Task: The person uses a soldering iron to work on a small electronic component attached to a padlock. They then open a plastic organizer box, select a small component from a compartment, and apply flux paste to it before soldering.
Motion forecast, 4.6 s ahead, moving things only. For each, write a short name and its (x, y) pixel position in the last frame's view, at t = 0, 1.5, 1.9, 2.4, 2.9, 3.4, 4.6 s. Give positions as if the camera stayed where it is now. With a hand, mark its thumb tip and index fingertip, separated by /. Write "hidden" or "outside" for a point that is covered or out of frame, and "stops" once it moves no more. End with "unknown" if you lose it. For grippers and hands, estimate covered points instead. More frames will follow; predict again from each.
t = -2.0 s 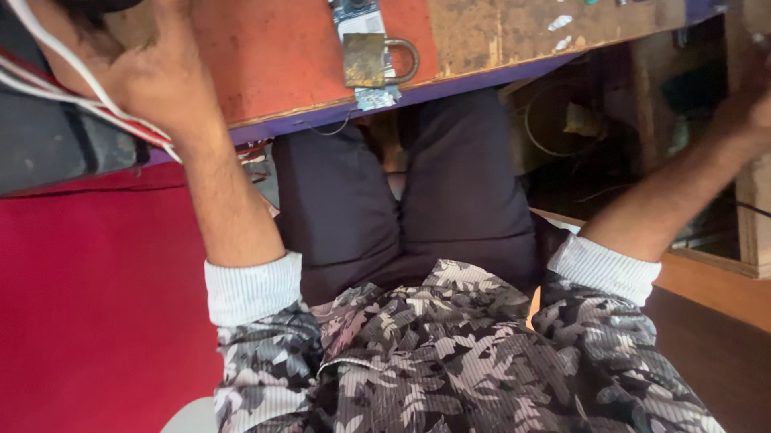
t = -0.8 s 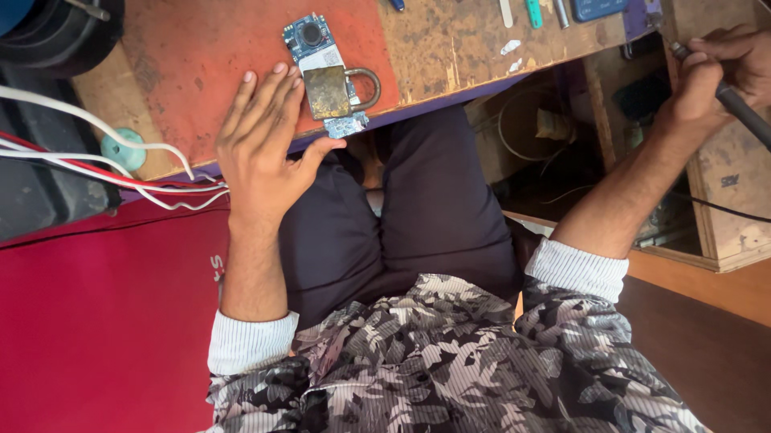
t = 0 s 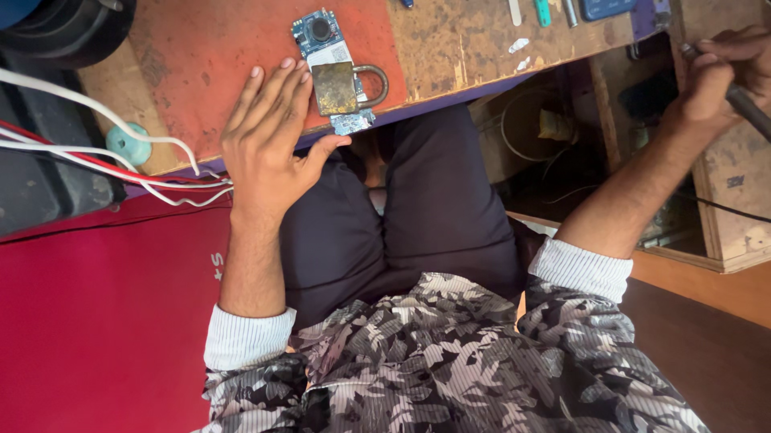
black soldering iron: (744, 106) (450, 161) stops
blue circuit board: (333, 71) (333, 71) (333, 71) (333, 71) (333, 71) (324, 118) (341, 118)
left hand: (352, 134)/(306, 76) (331, 131)/(299, 72) (333, 131)/(299, 73) (332, 130)/(298, 72) (333, 132)/(297, 72) (319, 124)/(298, 62) (335, 134)/(286, 59)
right hand: (713, 58)/(713, 54) (393, 142)/(395, 133) stops

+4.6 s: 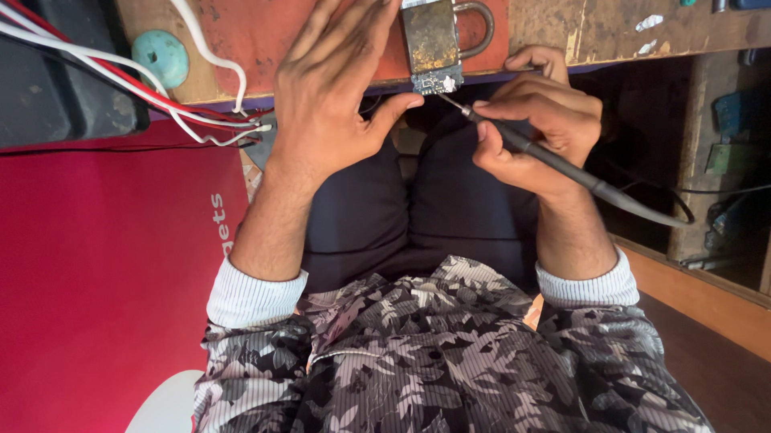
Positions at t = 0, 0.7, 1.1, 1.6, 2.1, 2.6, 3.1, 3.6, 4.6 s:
black soldering iron: (552, 159) (556, 161) (675, 156) outside outside outside outside (567, 158) (558, 156)
blue circuit board: (435, 79) (433, 7) stops
left hand: (419, 97)/outside (422, 94)/outside (432, 93)/outside (433, 87)/outside (434, 87)/outside (435, 87)/outside (428, 88)/outside (407, 83)/outside (405, 83)/(390, 2)
right hand: (479, 121)/(485, 113) (480, 119)/(485, 111) (621, 78)/(630, 79) outside outside outside (764, 75)/(766, 78) (488, 116)/(496, 106) (480, 116)/(488, 107)

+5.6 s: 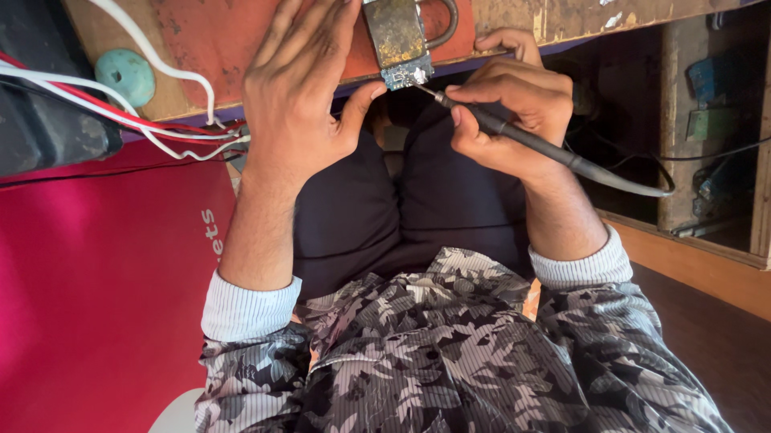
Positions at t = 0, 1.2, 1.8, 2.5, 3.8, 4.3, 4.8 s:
black soldering iron: (530, 141) (552, 118) (570, 112) (612, 127) (538, 120) stops
left hand: (375, 80)/outside (409, 92)/(377, 6) (415, 80)/outside (439, 62)/outside (391, 63)/outside (393, 64)/outside (398, 63)/outside
right hand: (451, 109)/(457, 99) (481, 106)/(487, 85) (506, 100)/(517, 81) (522, 98)/(529, 82) (463, 92)/(470, 80) stops

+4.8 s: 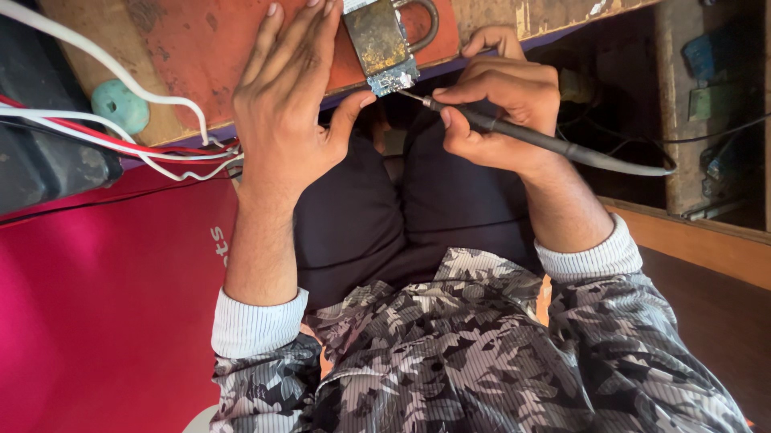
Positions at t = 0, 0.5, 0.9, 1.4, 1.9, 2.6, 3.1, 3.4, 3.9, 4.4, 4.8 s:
black soldering iron: (523, 133) (521, 134) (526, 133) (527, 133) (528, 133) (523, 136) (521, 136) (525, 136) (568, 119) hidden hidden
left hand: (374, 87)/(332, 0) (375, 87)/outside (375, 87)/outside (370, 90)/outside (376, 87)/outside (376, 87)/outside (376, 88)/outside (377, 87)/outside (376, 87)/(335, 3) (336, 149)/(323, 153) (355, 151)/(335, 122)
right hand: (439, 112)/(445, 101) (440, 109)/(446, 98) (442, 108)/(448, 96) (445, 109)/(452, 98) (449, 108)/(453, 98) (440, 111)/(447, 100) (437, 113)/(445, 99) (441, 109)/(448, 98) (496, 74)/(502, 63) outside outside

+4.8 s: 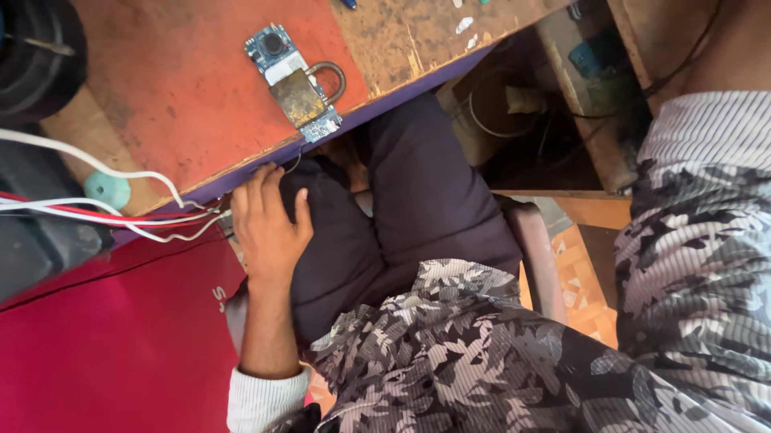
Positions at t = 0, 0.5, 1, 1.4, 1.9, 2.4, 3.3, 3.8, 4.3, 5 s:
wooden drawer with purple front: (295, 149) (304, 151) (305, 231) (198, 355) stops
clear plastic organizer box: hidden hidden (354, 143) (355, 140) (365, 160) (413, 268) (432, 314) (397, 301) (403, 287) (395, 288)
yellow and white parts packet: hidden hidden (319, 136) (319, 136) (319, 136) (319, 136) (319, 136) (319, 136) (319, 136) (349, 271)
left hand: (302, 190)/(279, 170) (303, 173)/(294, 186) (349, 273)/(327, 267) (290, 183)/(253, 191) (230, 212)/(220, 219) (385, 411)/(371, 384) outside (219, 341)/(190, 343) unknown
right hand: (665, 24)/(651, 38) (542, 147)/(539, 145) (487, 128)/(487, 121) (433, 128)/(472, 131) (493, 103)/(506, 97) (574, 276)/(582, 236) (626, 264)/(576, 229) (535, 270)/(509, 252) (550, 281)/(523, 244) (572, 290)/(565, 291)

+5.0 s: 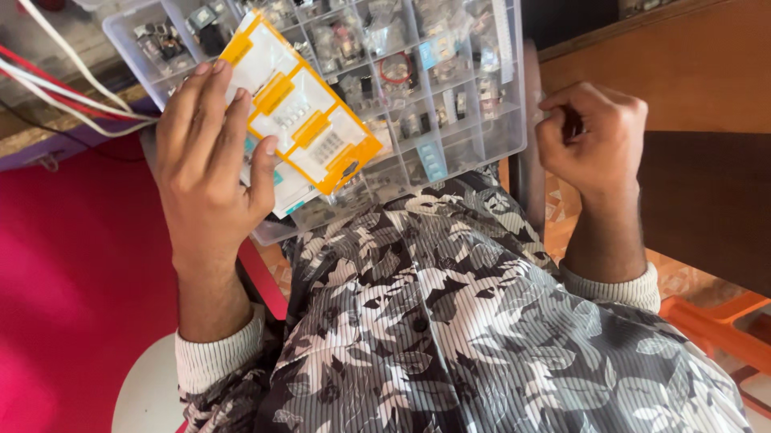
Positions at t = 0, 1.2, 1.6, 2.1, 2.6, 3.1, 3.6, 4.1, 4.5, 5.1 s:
yellow and white parts packet: (295, 106) (290, 101) (282, 104) (252, 99) (258, 98) (260, 95) (256, 92) (253, 91) (236, 98) (236, 98)
white and teal parts packet: (279, 183) (281, 186) (275, 188) (292, 191) stops
left hand: (269, 133)/(243, 101) (286, 135)/(235, 63) (272, 132)/(232, 62) (227, 116)/(210, 62) (231, 112)/(214, 66) (259, 116)/(235, 71) (282, 117)/(265, 71) (285, 119)/(266, 75) (386, 168)/(364, 126) (373, 168)/(350, 129)
right hand: (560, 107)/(552, 110) (431, 133)/(433, 108) (442, 112)/(449, 101) (441, 120)/(443, 108) (371, 146)/(379, 130) (379, 139)/(388, 131) (369, 147)/(379, 136) (378, 147)/(378, 138) (394, 135)/(401, 134) (386, 139)/(388, 126)

